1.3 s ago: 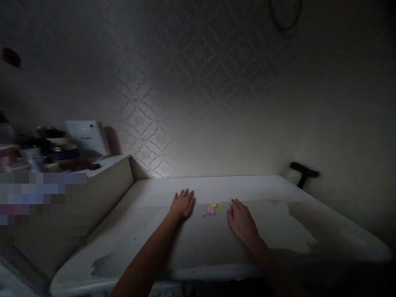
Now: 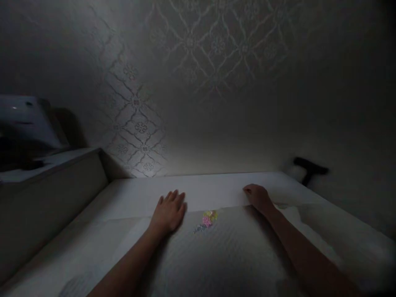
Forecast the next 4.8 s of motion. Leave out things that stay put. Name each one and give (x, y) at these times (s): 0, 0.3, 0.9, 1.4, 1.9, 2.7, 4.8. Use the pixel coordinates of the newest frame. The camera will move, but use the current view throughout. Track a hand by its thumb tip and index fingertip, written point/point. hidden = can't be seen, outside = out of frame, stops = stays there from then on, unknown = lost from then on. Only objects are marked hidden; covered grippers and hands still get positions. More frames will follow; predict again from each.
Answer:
right hand: (247, 190)/(243, 192) (248, 189)/(242, 189) (218, 213)/(206, 208) (216, 220)/(204, 208) (222, 210)/(211, 192) (249, 193)/(245, 196) (223, 227)/(210, 224)

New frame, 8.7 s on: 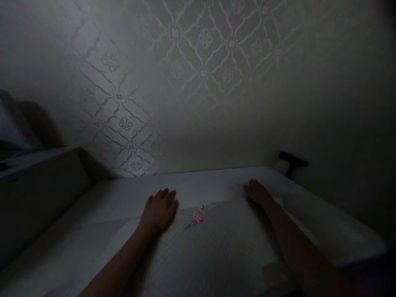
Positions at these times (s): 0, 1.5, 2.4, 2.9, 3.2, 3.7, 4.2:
yellow paper clips: (200, 212) (200, 212) (200, 212) (200, 212) (200, 212) (238, 186) hidden
right hand: (246, 187)/(244, 187) (254, 181)/(248, 179) (206, 217)/(198, 214) (209, 220)/(198, 220) unknown

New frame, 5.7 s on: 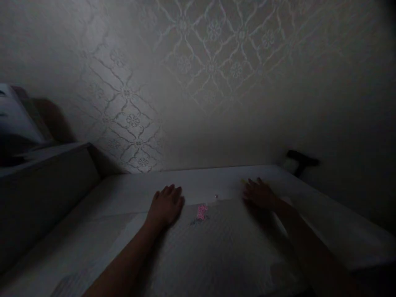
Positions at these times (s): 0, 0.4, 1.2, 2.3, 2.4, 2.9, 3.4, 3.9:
pink paper clips: (202, 213) (202, 213) (202, 213) (202, 207) (205, 205) (245, 194) (251, 190) (251, 190)
right hand: (245, 195)/(242, 193) (238, 190)/(236, 183) (253, 180)/(248, 180) (208, 219)/(200, 212) (210, 215)/(202, 209) (244, 196)/(245, 200) (219, 210)/(211, 210) (208, 234)/(199, 228)

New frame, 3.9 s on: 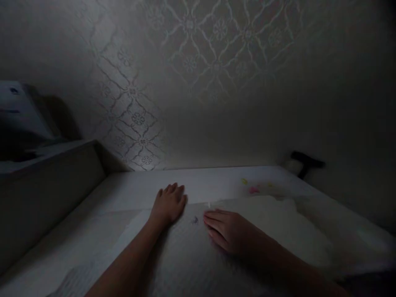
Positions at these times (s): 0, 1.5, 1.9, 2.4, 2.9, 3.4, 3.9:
dark blue paper clips: (195, 220) hidden hidden (266, 193) (266, 193) (269, 195) (274, 197)
right hand: (210, 232)/(201, 226) (190, 258)/(188, 224) (245, 228)/(240, 212) (267, 202)/(263, 194) (267, 194)/(259, 190) (257, 196)/(249, 191) (204, 201)/(206, 193)

